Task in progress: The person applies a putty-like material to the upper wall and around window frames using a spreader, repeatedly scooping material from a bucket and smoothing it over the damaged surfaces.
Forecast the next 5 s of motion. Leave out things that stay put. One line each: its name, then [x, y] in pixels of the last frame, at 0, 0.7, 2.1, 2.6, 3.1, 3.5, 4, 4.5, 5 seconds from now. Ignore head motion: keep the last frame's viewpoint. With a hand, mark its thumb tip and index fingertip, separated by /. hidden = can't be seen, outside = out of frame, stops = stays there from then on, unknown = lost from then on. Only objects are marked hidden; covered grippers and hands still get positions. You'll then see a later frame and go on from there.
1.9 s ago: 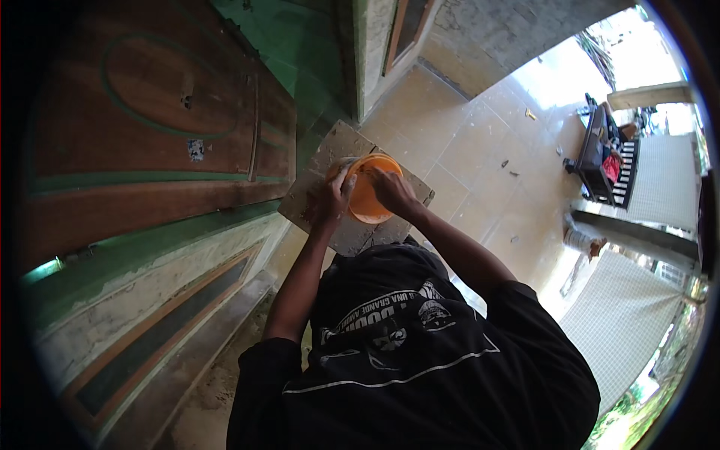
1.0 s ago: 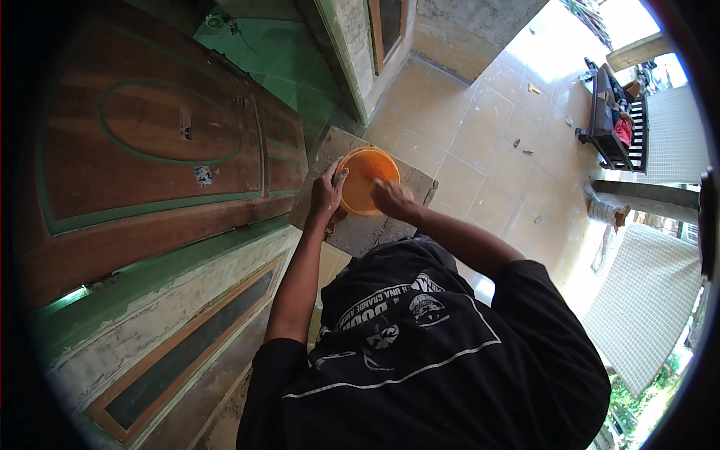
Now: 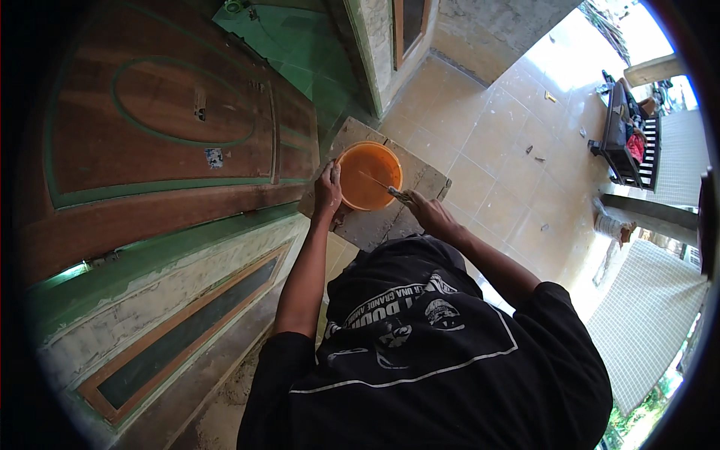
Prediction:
metal putty knife: [388, 188] [394, 193] [405, 190] [404, 192] [404, 186] [391, 192] [393, 174] [380, 196] [398, 194]
red plastic spreader: [339, 216] [339, 216] [339, 216] [336, 206] [335, 211] [320, 219] [351, 211] [363, 206] [349, 208]
left hand: [338, 164]/[334, 162] [341, 169]/[341, 168] [340, 213]/[317, 208] [340, 213]/[314, 205] [342, 216]/[333, 209] [318, 226]/[315, 220] [343, 212]/[343, 199] [359, 195]/[361, 183] [340, 204]/[343, 190]
right hand: [408, 206]/[410, 197] [414, 210]/[416, 205] [420, 213]/[427, 209] [422, 213]/[429, 214] [416, 206]/[424, 204] [408, 214]/[407, 216] [408, 196]/[402, 200] [408, 202]/[404, 188] [424, 200]/[419, 186]

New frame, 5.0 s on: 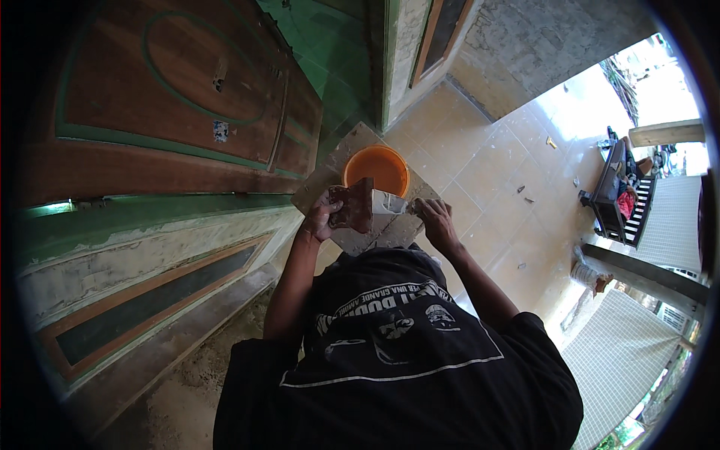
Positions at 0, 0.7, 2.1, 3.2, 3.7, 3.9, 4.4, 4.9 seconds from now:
metal putty knife: [395, 205] [394, 184] [387, 189] [413, 202] [416, 202] [413, 187] [398, 200] [396, 198]
red plastic spreader: [352, 206] [369, 208] [364, 206] [365, 190] [337, 178] [330, 186] [324, 214] [335, 182]
left hand: [338, 202]/[344, 190] [357, 202]/[367, 192] [352, 201]/[361, 191] [346, 216]/[354, 199] [313, 205]/[329, 193] [303, 194]/[304, 181] [298, 209]/[309, 188] [320, 213]/[319, 193]
right hand: [419, 215]/[417, 201] [412, 203]/[403, 214] [407, 207]/[407, 187] [436, 220]/[426, 234] [446, 224]/[431, 234] [442, 219]/[424, 224] [435, 212]/[435, 189] [440, 225]/[419, 239]

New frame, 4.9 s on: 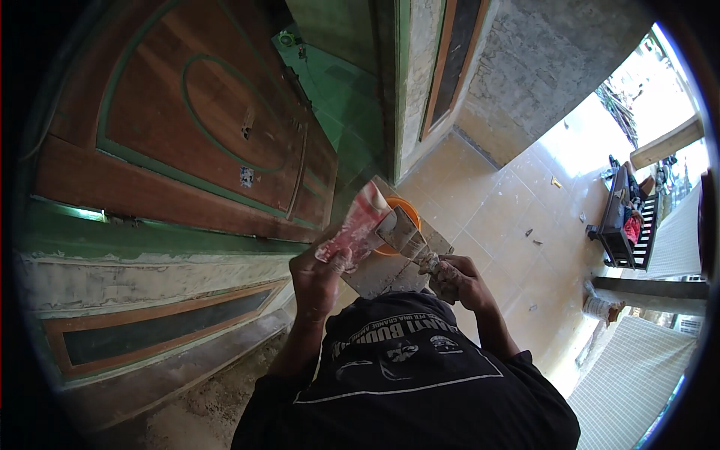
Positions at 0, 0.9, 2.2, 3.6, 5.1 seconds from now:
metal putty knife: [409, 241] [412, 237] [401, 241] [356, 185] [333, 166]
red plastic spreader: [359, 226] [338, 243] [343, 268] [28, 246] hidden
left hand: [346, 252]/[345, 235] [311, 246]/[318, 230] [321, 259]/[329, 243] [35, 288]/[34, 272] unknown
right hand: [448, 262]/[430, 276] [443, 253]/[441, 234] [428, 250]/[427, 230] [385, 206]/[383, 217] [367, 194]/[361, 200]

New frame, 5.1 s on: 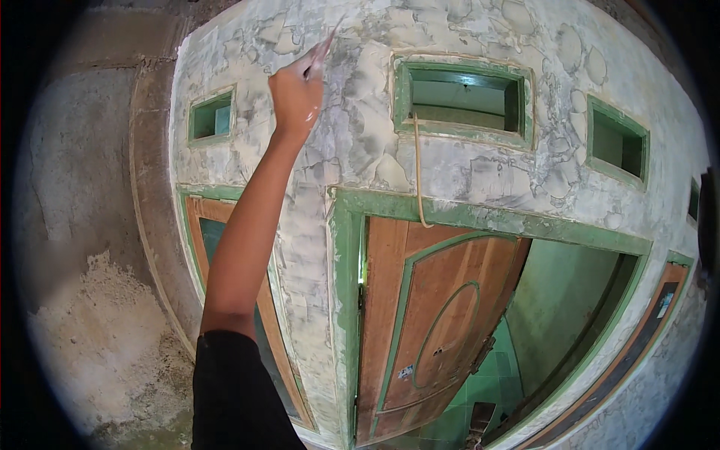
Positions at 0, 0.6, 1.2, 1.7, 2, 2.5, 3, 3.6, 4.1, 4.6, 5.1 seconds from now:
metal putty knife: [479, 423] [488, 423] [482, 422] [486, 429] [490, 429] [500, 431] [491, 429] [502, 419] [465, 418] [495, 438] [522, 446]
red plastic spreader: [323, 48] [362, 40] [341, 50] [346, 70] [366, 39] [356, 85] [380, 195] [481, 411] [437, 413] [468, 398] [478, 437]
left hand: [316, 62]/[315, 51] [365, 64]/[356, 61] [331, 79]/[337, 55] [344, 94]/[343, 87] [353, 65]/[350, 63] [357, 116]/[365, 85] [369, 225]/[375, 201] [463, 419]/[470, 409] [425, 400]/[434, 397] [453, 398]/[455, 388] [467, 432]/[469, 430]
right hand: [477, 449]/outside outside/[472, 448] [478, 449]/[470, 447] outside outside outside outside [505, 442]/[488, 445] [479, 435]/[489, 423] outside outside

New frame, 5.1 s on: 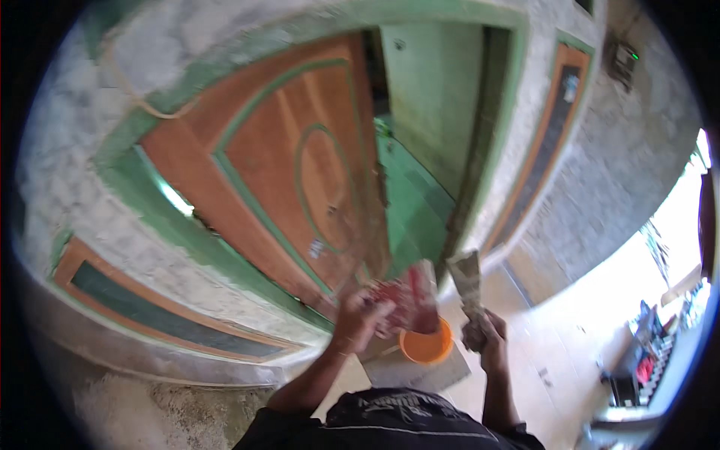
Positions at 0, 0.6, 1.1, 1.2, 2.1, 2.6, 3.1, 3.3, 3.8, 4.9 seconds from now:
metal putty knife: [468, 287] [441, 309] [438, 317] [434, 316] [437, 312] [430, 306] [426, 288] [427, 285] [432, 282] [446, 277]
red plastic spreader: [406, 301] [395, 309] [384, 275] [392, 280] [383, 329] [275, 203] hidden outside outside outside
left hand: [388, 303]/[391, 297] [373, 300]/[386, 287] [363, 287]/[365, 275] [373, 296]/[373, 283] [362, 316]/[374, 306] [227, 211]/[237, 189] unknown
right hand: [483, 314]/[465, 319] [464, 330]/[467, 310] [472, 340]/[453, 350] [465, 340]/[450, 354] [459, 330]/[465, 311] [450, 326]/[453, 311] [445, 306]/[447, 291] [447, 304]/[447, 290] [449, 302]/[450, 288] [463, 302]/[465, 285]

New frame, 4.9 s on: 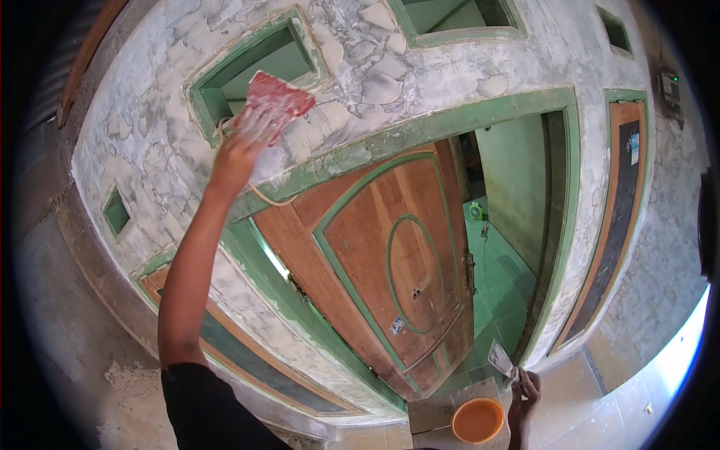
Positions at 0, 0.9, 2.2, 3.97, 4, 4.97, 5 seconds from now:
metal putty knife: [504, 362] [486, 338] [481, 357] [492, 353] [494, 353] [490, 412] [486, 413]
red plastic spreader: [277, 103] [435, 337] [272, 53] [280, 82] [276, 85] [419, 411] [416, 412]
left hand: [257, 140]/[275, 117] [410, 348]/[420, 335] [254, 92]/[254, 67] [285, 113]/[296, 88] [278, 115]/[289, 89] [408, 411]/[405, 414] [405, 413]/[403, 415]
right hand: [515, 386]/[520, 371] [509, 370]/[488, 379] [489, 379]/[496, 363] [502, 377]/[508, 360] [504, 378]/[510, 360] [481, 426]/[484, 426] [480, 427]/[482, 426]

